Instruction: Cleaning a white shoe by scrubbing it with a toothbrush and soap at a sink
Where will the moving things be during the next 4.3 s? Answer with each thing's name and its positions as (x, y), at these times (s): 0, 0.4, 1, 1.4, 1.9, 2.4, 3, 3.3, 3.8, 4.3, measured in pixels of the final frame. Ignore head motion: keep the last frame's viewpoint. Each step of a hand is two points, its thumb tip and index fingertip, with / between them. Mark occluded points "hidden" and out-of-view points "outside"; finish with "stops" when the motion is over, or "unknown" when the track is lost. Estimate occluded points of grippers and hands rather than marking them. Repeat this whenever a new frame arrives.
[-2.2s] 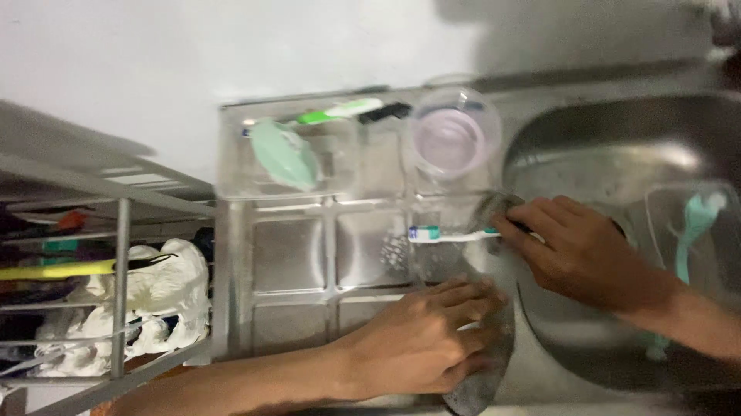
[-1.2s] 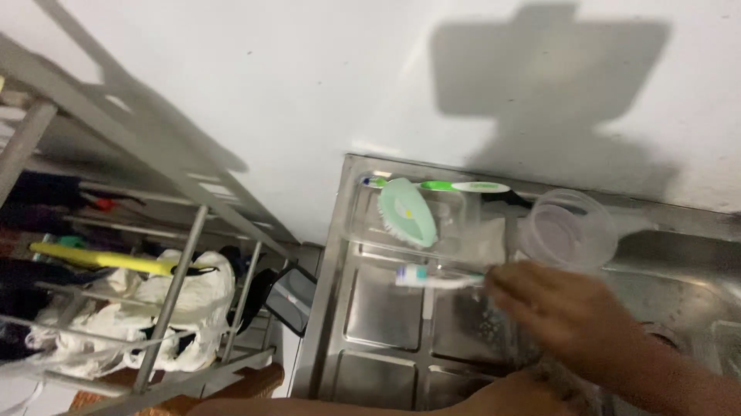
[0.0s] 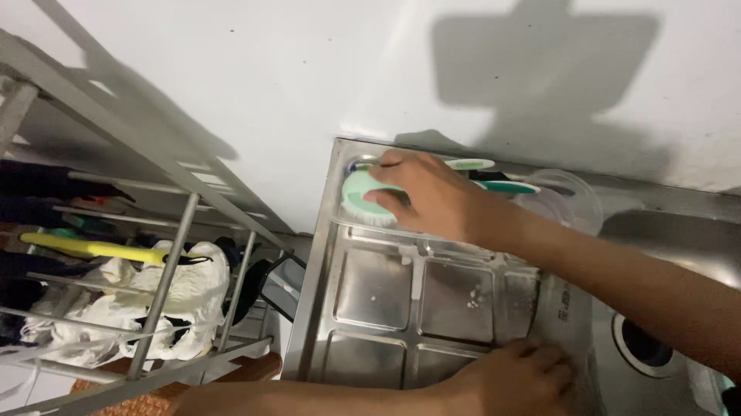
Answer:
mint green scrub brush: (370, 196) (405, 192) (515, 225) (595, 335) (595, 365) (583, 358) (600, 322) (621, 322) (620, 313) (610, 389)
grey shoe insole: (563, 327) (564, 325) (566, 340) (564, 370) (551, 352) (549, 361) (563, 371) (561, 372) (576, 375) (574, 374)
left hand: (567, 409)/(556, 398) (568, 415)/(563, 390) outside/(588, 401) outside outside outside outside outside outside outside/(605, 329)
right hand: (368, 197)/(370, 186) (412, 203)/(417, 180) (566, 215)/(505, 201) (591, 367)/(603, 341) (589, 396)/(598, 373) (570, 385)/(582, 359) (589, 351)/(601, 327) (609, 350)/(632, 327) (600, 338)/(626, 304) outside/(602, 412)

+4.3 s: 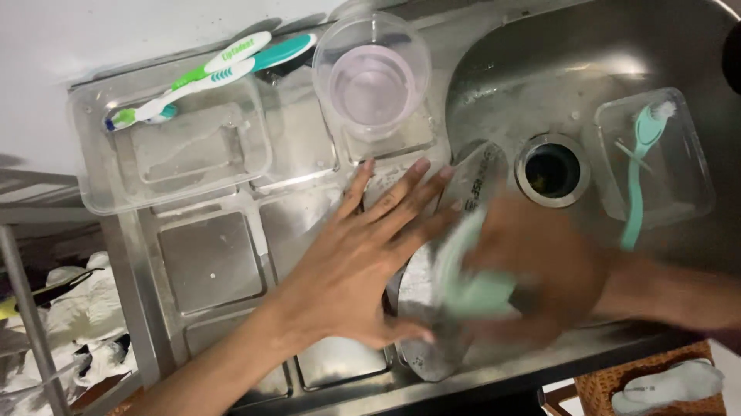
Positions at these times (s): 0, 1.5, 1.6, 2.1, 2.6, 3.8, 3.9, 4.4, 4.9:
mint green scrub brush: (472, 272) (523, 187) (510, 242) (461, 281) (460, 272) (468, 294) (467, 294) (474, 311) (469, 308)
grey shoe insole: (438, 268) (449, 267) (443, 266) (425, 265) (424, 258) (422, 275) (421, 273) (415, 259) (416, 259)
left hand: (439, 349)/(458, 207) (433, 371)/(455, 204) (440, 376)/(448, 205) (448, 348)/(448, 195) (447, 348)/(431, 173) (429, 187)/(427, 181) (435, 184)/(428, 174) (422, 167)/(417, 164) (384, 180)/(408, 162)
right hand: (458, 339)/(454, 309) (491, 242)/(526, 196) (506, 305)/(518, 265) (438, 334)/(424, 287) (433, 319)/(430, 273) (443, 334)/(433, 291) (443, 334)/(431, 293) (455, 347)/(435, 314) (448, 344)/(433, 310)

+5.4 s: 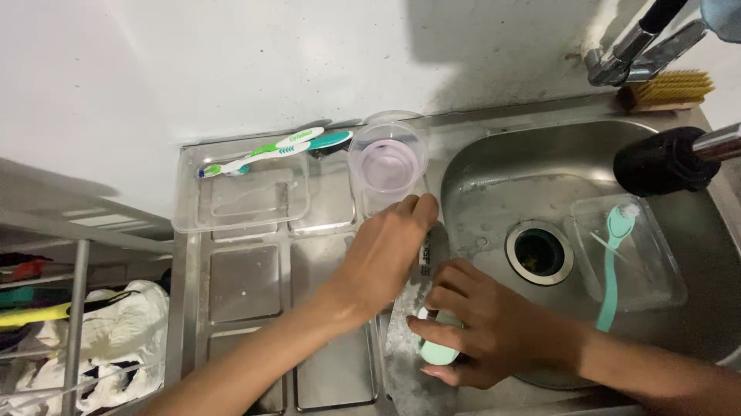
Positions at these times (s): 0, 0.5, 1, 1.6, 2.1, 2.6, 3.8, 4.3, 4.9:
mint green scrub brush: (441, 335) (439, 335) (441, 335) (441, 328) (441, 328) (441, 322) (424, 291) (434, 254) (408, 331)
grey shoe insole: (410, 307) (408, 307) (409, 307) (408, 304) (407, 306) (411, 317) (406, 339) (413, 334) (398, 343)
left hand: (376, 254)/(420, 235) (410, 237)/(425, 224) (382, 252)/(420, 233) (370, 227)/(398, 226) (383, 239)/(390, 241) (408, 284)/(394, 225) (396, 370)/(417, 245) (398, 370)/(413, 244) (386, 362)/(413, 246)
right hand: (425, 365)/(412, 330) (421, 365)/(409, 326) (421, 365)/(412, 326) (422, 357)/(413, 321) (423, 358)/(410, 318) (424, 367)/(438, 329) (409, 329)/(414, 297) (419, 286)/(427, 257) (401, 368)/(393, 341)

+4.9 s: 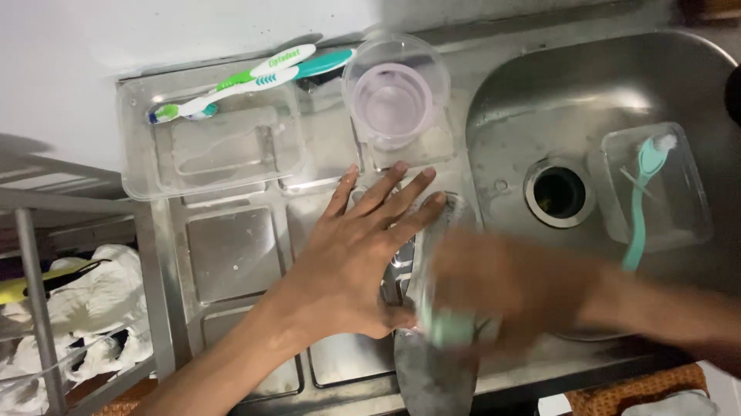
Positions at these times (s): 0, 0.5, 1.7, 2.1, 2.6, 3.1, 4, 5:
mint green scrub brush: (450, 306) (464, 224) (458, 271) (503, 138) (468, 279) (466, 279) (469, 257) (455, 258)
grey shoe insole: (428, 312) (440, 302) (439, 314) (452, 249) (442, 248) (444, 264) (449, 276) (458, 292)
left hand: (411, 329)/(443, 200) (421, 327)/(440, 195) (422, 326)/(436, 194) (450, 276)/(375, 167) (446, 321)/(455, 192) (450, 332)/(463, 219) (453, 361)/(458, 200) (461, 365)/(445, 193)
right hand: (446, 350)/(431, 319) (447, 267)/(454, 236) (446, 314)/(441, 274) (471, 169)/(503, 116) (469, 329)/(510, 318) (468, 296)/(499, 303) (471, 262)/(486, 268) (480, 268)/(507, 282)

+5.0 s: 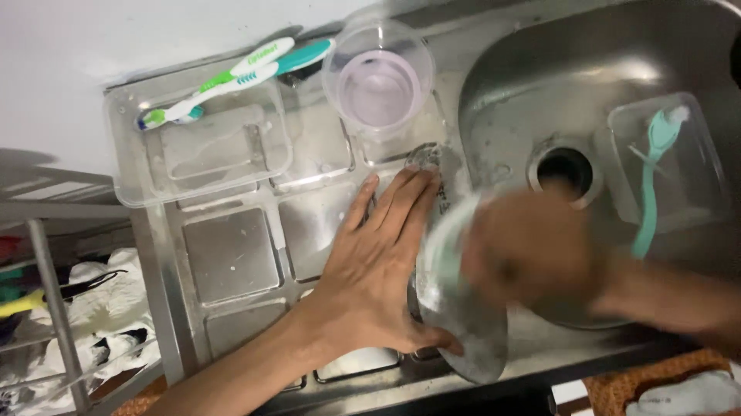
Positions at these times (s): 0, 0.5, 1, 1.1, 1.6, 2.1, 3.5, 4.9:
mint green scrub brush: (450, 248) (427, 270) (438, 275) (436, 279) (451, 240) (474, 175) (518, 113) (491, 169)
grey shoe insole: (454, 283) (428, 245) (455, 320) (450, 332) (450, 275) (457, 264) (464, 256) (419, 244)
left hand: (460, 356)/(435, 183) (429, 342)/(430, 176) (434, 331)/(428, 171) (435, 328)/(439, 181) (442, 356)/(444, 189) (450, 366)/(424, 166) (473, 337)/(468, 209) (491, 331)/(443, 265)
right hand: (476, 257)/(505, 271) (424, 312)/(429, 288) (430, 324)/(437, 282) (422, 324)/(433, 288) (438, 279)/(447, 242) (459, 214)/(477, 178) (498, 118)/(537, 107) (470, 193)/(500, 163)

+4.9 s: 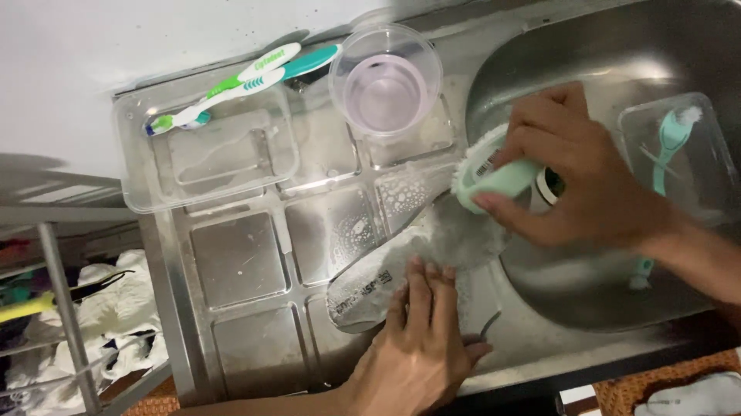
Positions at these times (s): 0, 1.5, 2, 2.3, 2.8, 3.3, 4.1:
mint green scrub brush: (496, 173) (540, 191) (488, 237) (478, 256) (501, 219) (488, 310) (535, 214)
grey shoe insole: (423, 248) (449, 230) (453, 239) (440, 214) (466, 261) (455, 243) (453, 232)
left hand: (496, 336)/(447, 270) (443, 288)/(445, 230) (464, 303)/(462, 205) (462, 316)/(474, 218) (456, 320)/(474, 222) (480, 347)/(428, 192) (448, 277)/(425, 197)
right hand: (474, 197)/(505, 168) (542, 151)/(568, 191) (500, 241)/(524, 248) (462, 220)/(464, 201) (515, 211)/(543, 231) (440, 235)/(422, 198) (541, 138)/(588, 186)

